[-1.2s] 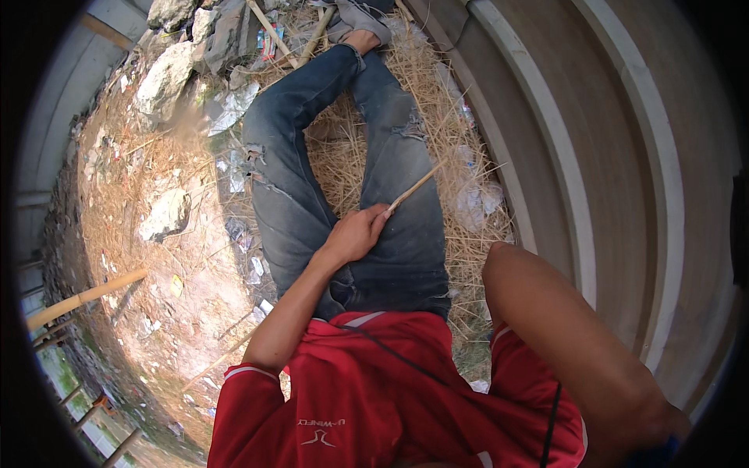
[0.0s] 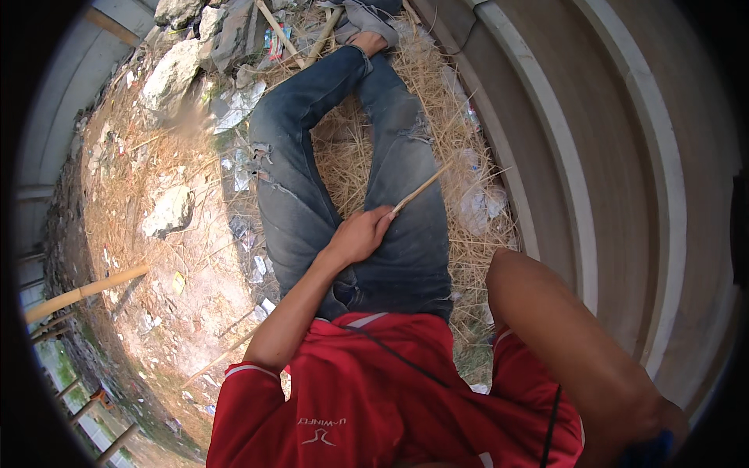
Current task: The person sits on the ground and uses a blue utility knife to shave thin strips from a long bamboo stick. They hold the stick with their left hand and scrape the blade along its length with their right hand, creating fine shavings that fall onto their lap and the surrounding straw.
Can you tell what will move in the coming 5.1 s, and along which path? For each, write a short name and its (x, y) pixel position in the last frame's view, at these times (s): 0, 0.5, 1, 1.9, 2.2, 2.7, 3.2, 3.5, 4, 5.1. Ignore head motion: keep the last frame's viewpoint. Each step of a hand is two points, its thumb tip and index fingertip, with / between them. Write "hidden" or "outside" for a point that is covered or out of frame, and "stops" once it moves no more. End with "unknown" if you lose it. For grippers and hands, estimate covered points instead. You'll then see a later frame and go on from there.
thin flat bamboo stick: (405, 201) (411, 201) (408, 200) (388, 176) (410, 177) (407, 179) (412, 163) (411, 174) (402, 191) (400, 187)
blue utility knife: hidden (663, 296) (434, 203) (472, 187) (438, 200) (451, 192) (483, 162) (459, 159) (495, 137) (499, 151)
left hand: (391, 217)/(394, 212) (397, 215)/(399, 211) (397, 213)/(396, 211) (381, 205)/(373, 208) (415, 192)/(397, 199) (408, 200)/(398, 211) (394, 187)/(404, 183) (394, 196)/(404, 198) (377, 213)/(393, 223) (373, 206)/(394, 218)

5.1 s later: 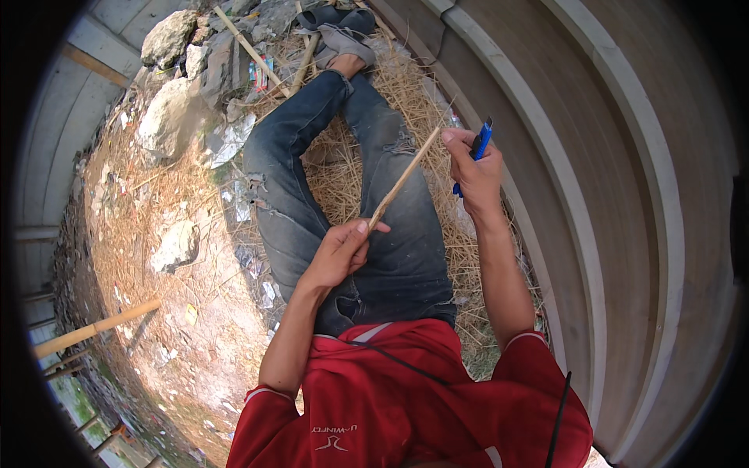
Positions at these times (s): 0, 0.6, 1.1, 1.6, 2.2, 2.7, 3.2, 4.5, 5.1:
thin flat bamboo stick: (387, 200) (386, 198) (378, 193) (378, 196) (380, 197) (378, 177) (385, 207) (359, 198) (363, 204)
blue utility knife: (476, 151) (462, 154) (418, 169) (471, 105) (443, 146) (394, 195) hidden (382, 201) (385, 189)
left hand: (364, 222)/(386, 231) (372, 225)/(376, 215) (367, 219)/(359, 205) (359, 227)/(355, 210) (370, 225)/(367, 208) (369, 205)/(366, 187) (371, 228)/(369, 208) (345, 200)/(366, 223) (348, 214)/(362, 236)
right hand: (446, 135)/(445, 135) (433, 154)/(437, 160) (401, 177)/(419, 179) (461, 103)/(468, 123) (408, 147)/(404, 146) (380, 202)/(404, 204) (493, 83)/(490, 114) (367, 205)/(389, 201) (445, 94)/(451, 120)

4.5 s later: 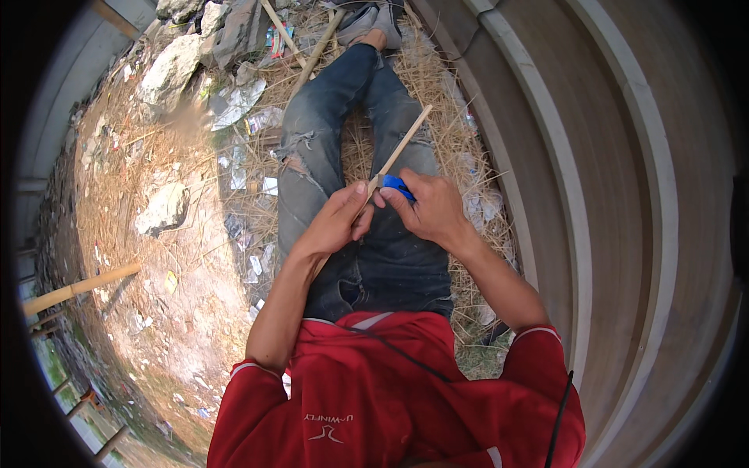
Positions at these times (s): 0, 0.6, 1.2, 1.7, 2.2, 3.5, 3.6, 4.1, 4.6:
thin flat bamboo stick: (376, 180) (377, 187) (375, 173) (364, 177) (364, 182) (361, 182) (363, 183) (362, 183) (361, 174)
blue utility knife: (399, 187) (403, 175) (406, 163) (390, 178) (387, 181) (382, 185) (406, 150) (429, 147) (386, 183)
left hand: (363, 180)/(379, 207) (361, 195)/(370, 220) (360, 180)/(371, 204) (349, 179)/(363, 206) (346, 188)/(360, 213) (346, 195)/(358, 216) (345, 199)/(357, 220) (344, 204)/(351, 220) (346, 194)/(351, 207)
right hand: (384, 189)/(405, 188) (477, 91)/(475, 118) (392, 165)/(411, 172) (382, 169)/(404, 171) (378, 177)/(401, 183) (376, 176)/(397, 182) (391, 155)/(410, 163) (405, 142)/(409, 151) (370, 183)/(392, 184)

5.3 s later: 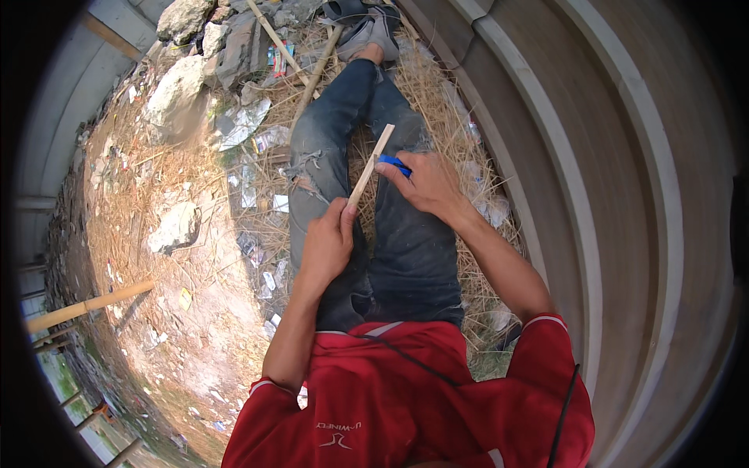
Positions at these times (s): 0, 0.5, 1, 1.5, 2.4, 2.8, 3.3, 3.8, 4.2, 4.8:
blue utility knife: (399, 166) (404, 159) (410, 153) (400, 162) (382, 178) (442, 105) (415, 142) (390, 177) (411, 161) (451, 113)
left hand: (351, 205)/(350, 212) (352, 208)/(351, 215) (357, 200)/(354, 204) (348, 202)/(346, 207) (350, 192)/(349, 196) (354, 210)/(352, 214) (347, 205)/(345, 210) (361, 211)/(354, 212) (362, 217)/(360, 218) (364, 216)/(362, 214)
right hand: (382, 166)/(405, 174) (452, 94)/(457, 124) (393, 156)/(415, 165) (457, 93)/(452, 121) (365, 180)/(387, 187) (428, 96)/(435, 119) (390, 137)/(399, 152) (377, 176)/(394, 181) (394, 161)/(410, 176) (438, 107)/(447, 132)

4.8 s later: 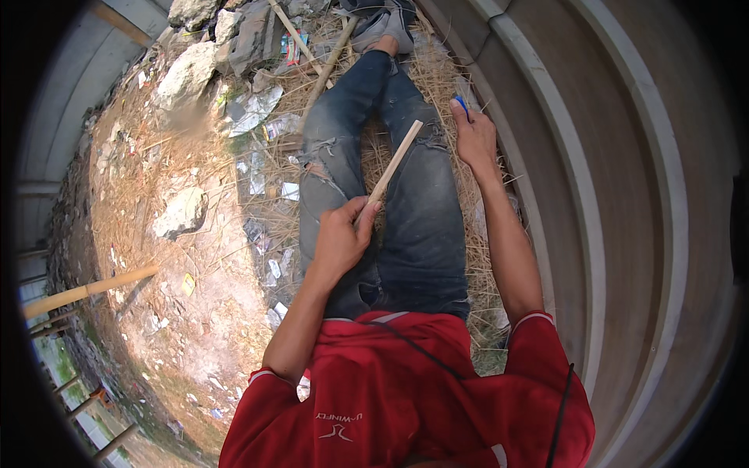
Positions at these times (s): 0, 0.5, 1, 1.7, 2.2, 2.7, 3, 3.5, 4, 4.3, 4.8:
blue utility knife: (463, 108) (416, 152) (394, 194) (417, 150) (415, 155) (389, 190) (405, 158) (408, 161) (412, 164) (417, 164) (456, 136)
left hand: (374, 206)/(372, 205) (365, 210)/(360, 211) (369, 207)/(362, 194) (370, 206)/(363, 195) (371, 209)/(365, 200) (368, 202)/(363, 195) (365, 203)/(358, 192) (375, 209)/(369, 203) (377, 197)/(376, 197) (371, 192)/(381, 203) (380, 202)/(378, 205)
right hand: (452, 102)/(459, 126) (403, 150)/(421, 166) (380, 195)/(404, 201) (402, 151)/(424, 163) (400, 159)/(417, 171) (381, 183)/(402, 187) (389, 159)/(408, 174) (448, 116)/(453, 145) (383, 164)/(387, 171) (388, 165)/(385, 171) (432, 120)/(420, 136)

